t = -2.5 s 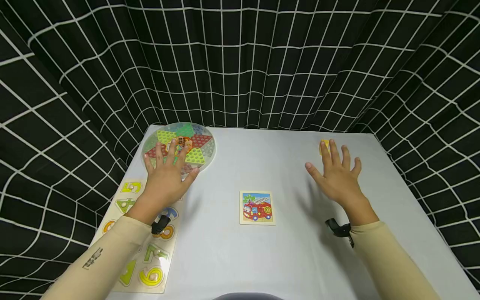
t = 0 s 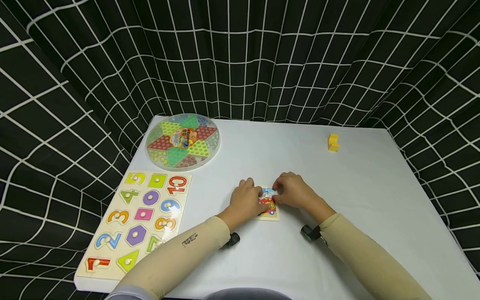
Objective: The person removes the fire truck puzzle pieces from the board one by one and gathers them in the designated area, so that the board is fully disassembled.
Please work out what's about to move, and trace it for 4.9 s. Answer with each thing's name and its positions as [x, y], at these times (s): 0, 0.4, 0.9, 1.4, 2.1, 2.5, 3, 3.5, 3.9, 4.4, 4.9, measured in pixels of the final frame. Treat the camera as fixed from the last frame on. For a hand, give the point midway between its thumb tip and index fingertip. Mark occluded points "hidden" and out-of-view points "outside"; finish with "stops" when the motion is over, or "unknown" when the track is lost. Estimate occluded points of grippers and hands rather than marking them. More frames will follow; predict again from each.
blue puzzle piece with ladder: [269, 194] [269, 194] [282, 193] [322, 191] stops
blue and green puzzle edge piece: [262, 192] [262, 192] [262, 192] [262, 192] [262, 192] [262, 192] [260, 192] [282, 188] [306, 188] stops
left hand: [270, 202] [270, 202] [270, 202] [270, 202] [264, 200] [259, 200] [259, 200] [260, 199] [260, 199] [259, 199] [256, 204]
right hand: [279, 195] [279, 195] [292, 194] [332, 193] [316, 186] [275, 195] [272, 194] [296, 189] [320, 190] [319, 191] [275, 193]

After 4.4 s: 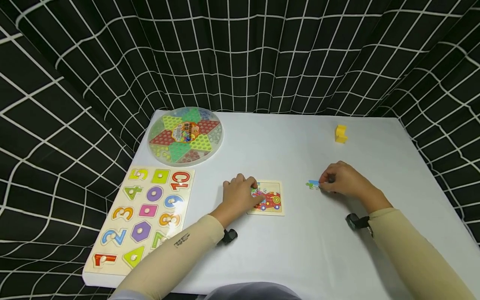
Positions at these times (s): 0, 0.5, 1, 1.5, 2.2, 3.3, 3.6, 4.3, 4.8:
puzzle corner piece with green tree: [257, 187] [257, 187] [257, 187] [254, 186] [292, 181] hidden hidden [294, 181] [294, 181]
red puzzle piece with yellow hose: [276, 199] [276, 199] [276, 199] [276, 199] [276, 199] [276, 198] [277, 198] [313, 199] [337, 200]
left hand: [264, 194] [261, 199] [260, 198] [259, 198] [260, 198] [275, 204] stops
right hand: [326, 185] [280, 187] [265, 185] [266, 185] [302, 178] [285, 198] [285, 198] [324, 199] [347, 202]

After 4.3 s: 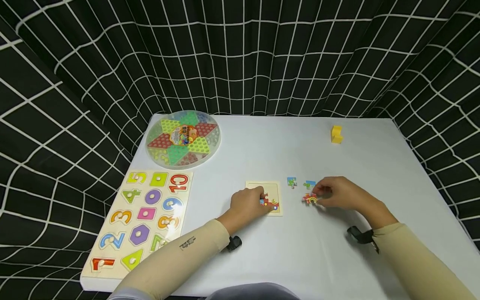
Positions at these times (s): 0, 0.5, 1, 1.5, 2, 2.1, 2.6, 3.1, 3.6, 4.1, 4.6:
red puzzle piece with yellow hose: [311, 199] [334, 199] stops
red puzzle piece with blue window: [266, 198] [266, 198] [266, 198] [266, 198] [263, 199] [262, 198] [283, 195] [316, 205] [316, 205] hidden hidden
left hand: [272, 205] [269, 205] [266, 204] [261, 204] [261, 203] [261, 203] [261, 203] [261, 203] [260, 203] [257, 207] [257, 207]
right hand: [321, 199] [344, 201] [338, 200] [280, 200] [273, 197] [273, 196] [294, 193] [326, 203] [325, 202] [286, 203] [267, 200]

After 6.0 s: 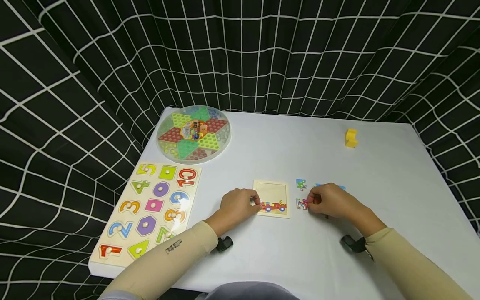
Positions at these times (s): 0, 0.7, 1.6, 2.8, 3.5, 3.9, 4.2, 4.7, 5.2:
right hand: [317, 206] [291, 208] [289, 209] stops

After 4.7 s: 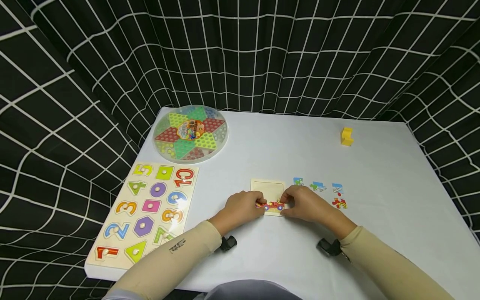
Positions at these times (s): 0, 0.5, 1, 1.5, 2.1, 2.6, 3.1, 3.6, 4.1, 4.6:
puzzle corner piece with rear wheel: [279, 207] [279, 206] [324, 213] [349, 224] [347, 221] stops
puzzle edge piece with front wheel: [268, 208] [268, 208] [268, 208] [268, 208] [268, 208] [268, 208] [268, 206] [294, 214] [324, 229] [325, 229]
right hand: [287, 210] [286, 209] [331, 217] [354, 228] [327, 217] [284, 209] [282, 209] [309, 215] [339, 228] [338, 228]

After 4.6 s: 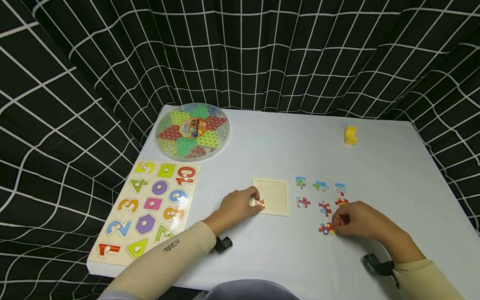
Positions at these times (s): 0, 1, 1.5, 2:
puzzle corner piece with truck bumper: [260, 203] [260, 204] [259, 204] [287, 210]
right hand: [341, 229] [273, 202] [270, 203] [296, 210]

